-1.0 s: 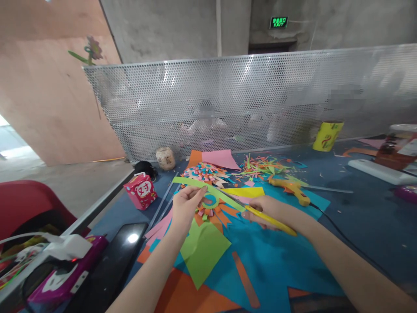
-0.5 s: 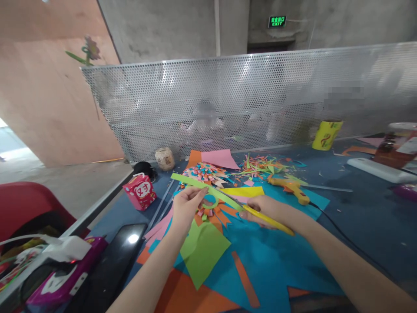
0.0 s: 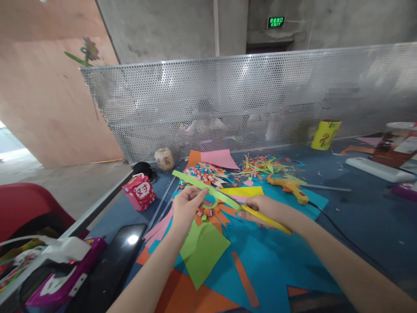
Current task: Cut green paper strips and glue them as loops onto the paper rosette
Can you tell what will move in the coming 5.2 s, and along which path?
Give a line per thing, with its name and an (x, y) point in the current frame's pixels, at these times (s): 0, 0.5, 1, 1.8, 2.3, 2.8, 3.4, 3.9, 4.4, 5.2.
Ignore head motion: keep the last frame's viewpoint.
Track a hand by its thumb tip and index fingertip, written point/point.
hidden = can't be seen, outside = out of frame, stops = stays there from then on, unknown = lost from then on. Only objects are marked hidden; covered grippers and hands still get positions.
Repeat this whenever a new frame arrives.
yellow-handled scissors: (251, 211) (250, 211) (250, 211) (248, 212) (247, 213) (246, 213) (246, 213) stops
left hand: (211, 189)/(204, 193) (212, 189)/(205, 194) (214, 192)/(206, 195) (215, 192)/(206, 197) (215, 192)/(208, 196) (216, 193)/(210, 195) (221, 196)/(211, 195) (224, 198)/(214, 197) (226, 201)/(216, 196) (228, 203)/(215, 200)
right hand: (236, 215)/(247, 220) (236, 215)/(251, 220) (235, 215)/(252, 219) (234, 215)/(249, 220) (232, 218)/(248, 220) (232, 218)/(246, 220) (231, 217)/(242, 220) (230, 218)/(244, 219) (228, 215)/(239, 220) (228, 217)/(238, 220)

